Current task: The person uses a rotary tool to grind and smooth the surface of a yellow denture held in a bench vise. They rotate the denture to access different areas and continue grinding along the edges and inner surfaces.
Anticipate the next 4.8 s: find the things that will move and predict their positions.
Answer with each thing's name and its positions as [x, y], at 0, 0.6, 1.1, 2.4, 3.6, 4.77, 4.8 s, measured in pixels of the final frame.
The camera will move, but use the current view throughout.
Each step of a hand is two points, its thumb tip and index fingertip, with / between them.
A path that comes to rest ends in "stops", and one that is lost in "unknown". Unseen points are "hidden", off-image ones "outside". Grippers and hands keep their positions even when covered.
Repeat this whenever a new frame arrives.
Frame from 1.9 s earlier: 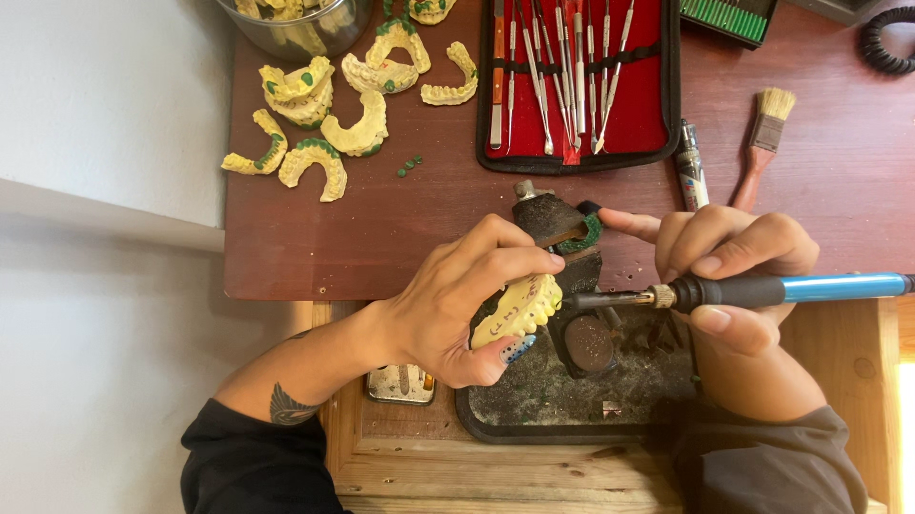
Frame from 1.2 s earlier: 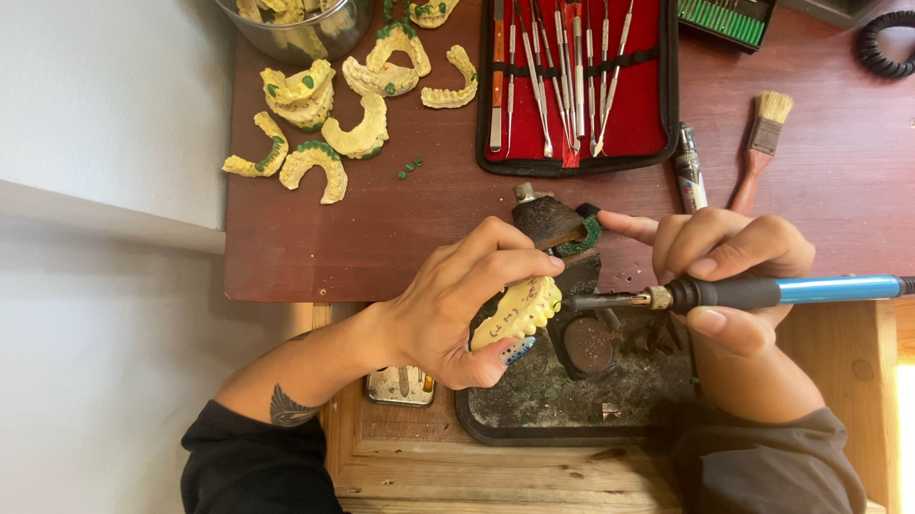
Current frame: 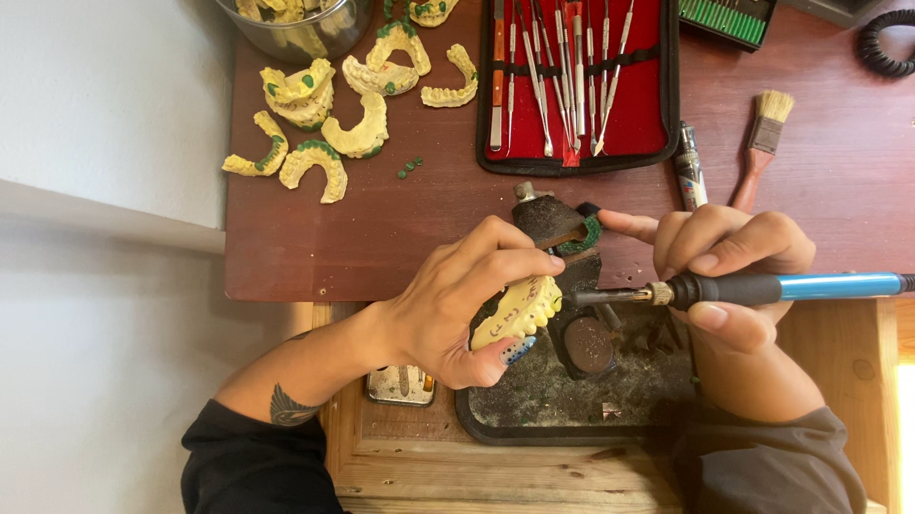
yellow plaster dental cast: [520, 311] [519, 330] [537, 316] stops
blue and gray soldering-iron-style tool: [751, 288] [796, 231] [785, 217] [783, 217] [751, 304] stops
left hand: [513, 346]/[552, 263] [509, 368]/[534, 286] [555, 346]/[537, 286] [560, 373]/[538, 284] stops
right hand: [704, 310]/[711, 270] [752, 242]/[765, 211] [732, 222]/[746, 197] [728, 218]/[744, 194] [703, 335]/[703, 291] [711, 327]/[705, 285] [710, 325]/[705, 285]

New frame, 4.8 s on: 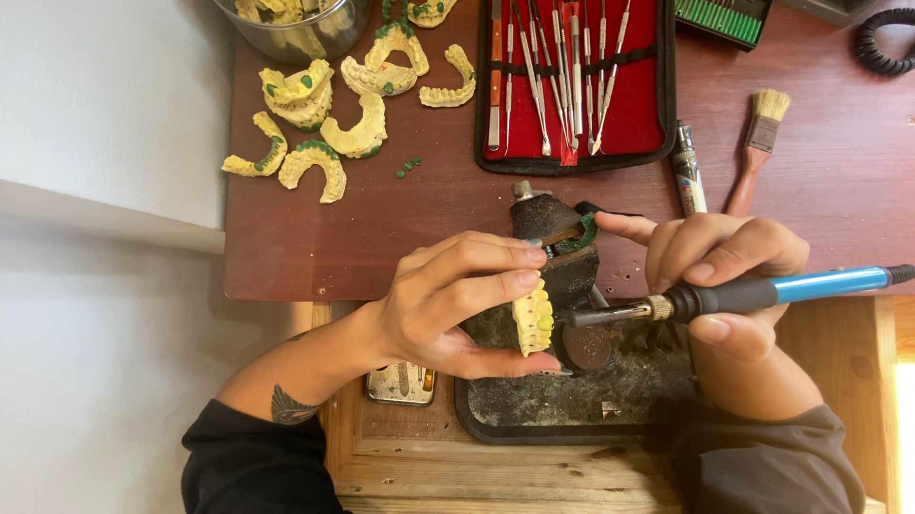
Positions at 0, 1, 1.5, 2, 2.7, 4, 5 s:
blue and gray soldering-iron-style tool: [745, 296] [747, 290] [747, 292] [748, 291] [751, 286] [781, 220] [785, 247]
left hand: [561, 373]/[532, 278] [563, 373]/[533, 279] [562, 374]/[533, 281] [563, 371]/[533, 281] [563, 371]/[533, 281] [565, 353]/[547, 280] [565, 370]/[538, 280]
right hand: [708, 323]/[702, 283] [710, 315]/[703, 276] [710, 318]/[703, 279] [708, 316]/[704, 278] [711, 311]/[712, 272] [727, 221]/[743, 197] [738, 267]/[744, 236]

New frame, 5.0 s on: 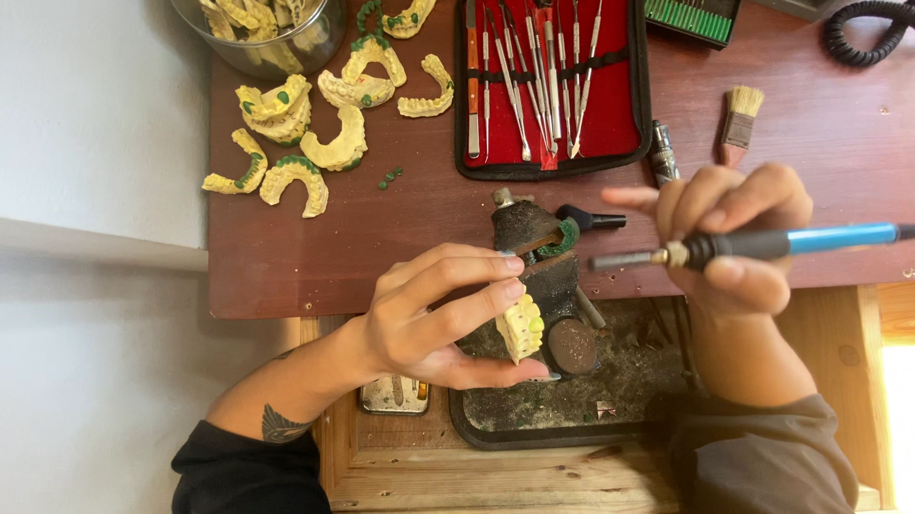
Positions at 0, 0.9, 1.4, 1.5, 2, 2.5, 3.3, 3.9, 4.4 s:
blue and gray soldering-iron-style tool: [758, 244] [735, 299] [733, 299] [732, 298] [735, 297] [735, 295] [735, 294] [736, 293] [767, 258]
right hand: [714, 266]/[718, 235] [691, 327]/[690, 287] [692, 326]/[692, 286] [691, 327]/[691, 284] [694, 322]/[695, 284] [696, 321]/[693, 281] [695, 319]/[691, 280] [696, 319]/[692, 280] [728, 278]/[733, 244]

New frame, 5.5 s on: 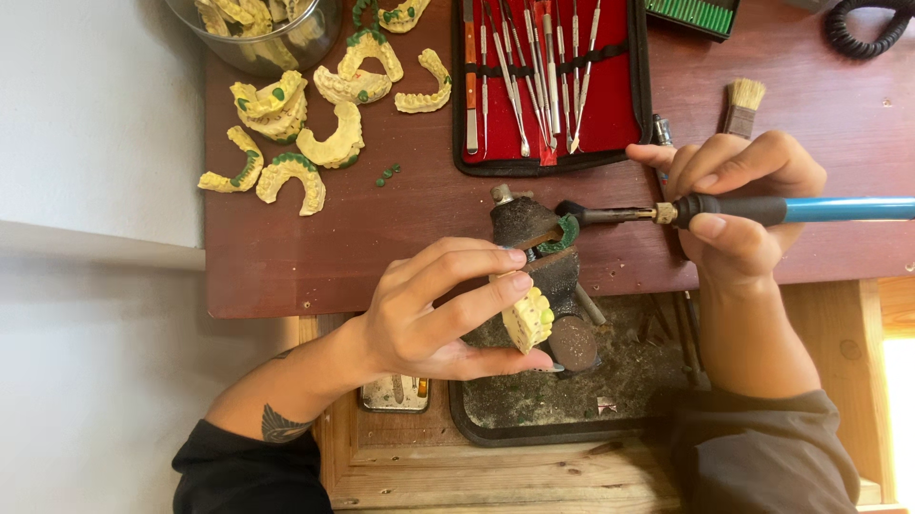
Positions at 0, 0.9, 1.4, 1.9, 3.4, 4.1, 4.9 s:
blue and gray soldering-iron-style tool: [752, 211] [753, 210] [751, 206] [750, 260] [739, 288] stops
right hand: [700, 215]/[714, 192] [703, 213]/[717, 190] [699, 210]/[713, 188] [711, 286]/[714, 250] [695, 314]/[695, 274] [700, 313]/[698, 273] [701, 310]/[698, 273]

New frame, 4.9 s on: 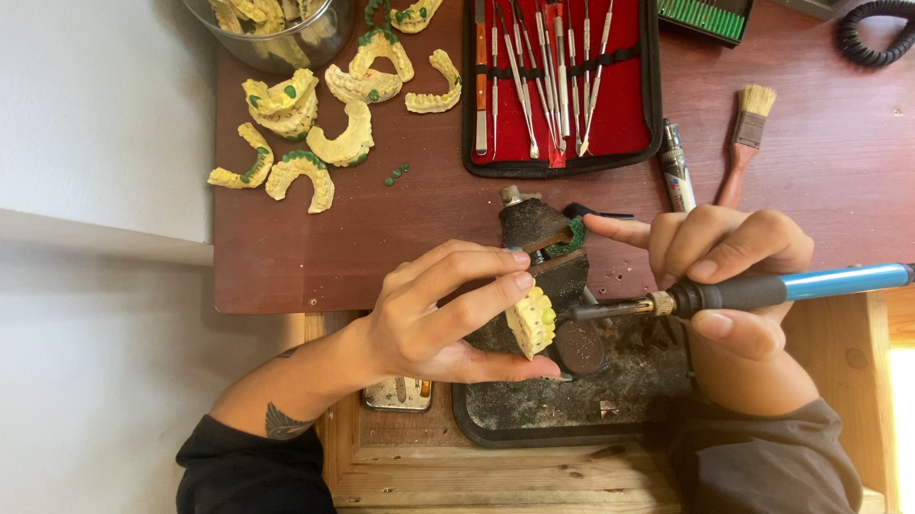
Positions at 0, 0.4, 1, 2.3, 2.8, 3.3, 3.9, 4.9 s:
blue and gray soldering-iron-style tool: [753, 291] [753, 289] [774, 220] [765, 219] [764, 219] [768, 218] [769, 267] [750, 292]
left hand: [564, 379]/[526, 282] [561, 378]/[525, 282] [565, 374]/[531, 284] [563, 371]/[531, 286] [563, 371]/[531, 286] [562, 372]/[531, 285] [565, 366]/[528, 288] [562, 361]/[526, 287]
right hand: [712, 316]/[709, 279] [711, 314]/[711, 277] [723, 221]/[735, 199] [715, 223]/[728, 199] [713, 225]/[725, 199] [710, 224]/[722, 197] [717, 290]/[717, 261] [700, 316]/[703, 279]

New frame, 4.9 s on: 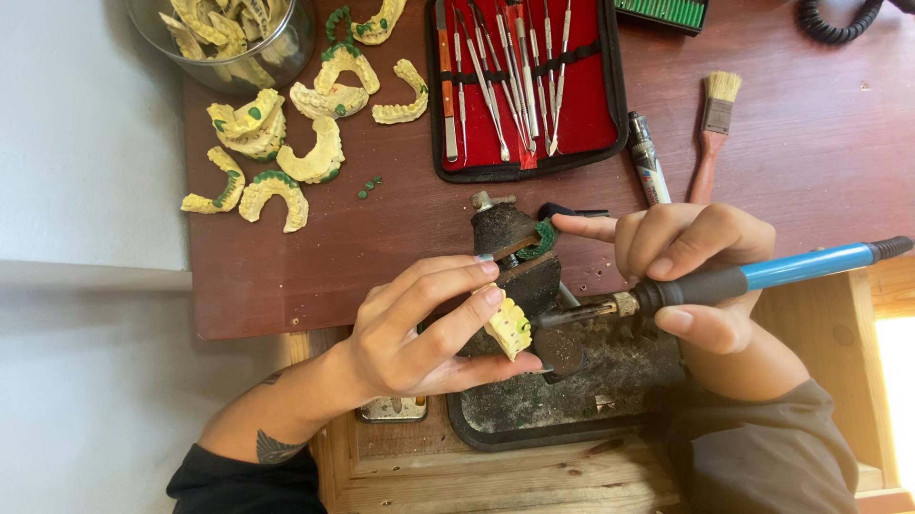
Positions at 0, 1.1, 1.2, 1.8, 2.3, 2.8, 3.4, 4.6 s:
blue and gray soldering-iron-style tool: [715, 284] [718, 282] [717, 283] [720, 280] [721, 280] [721, 278] [737, 213] [729, 211]
right hand: [668, 311]/[669, 274] [674, 311]/[672, 275] [675, 310]/[672, 273] [678, 308]/[675, 271] [678, 308]/[676, 275] [677, 306]/[673, 273] [686, 220]/[700, 195] [676, 218]/[687, 193]

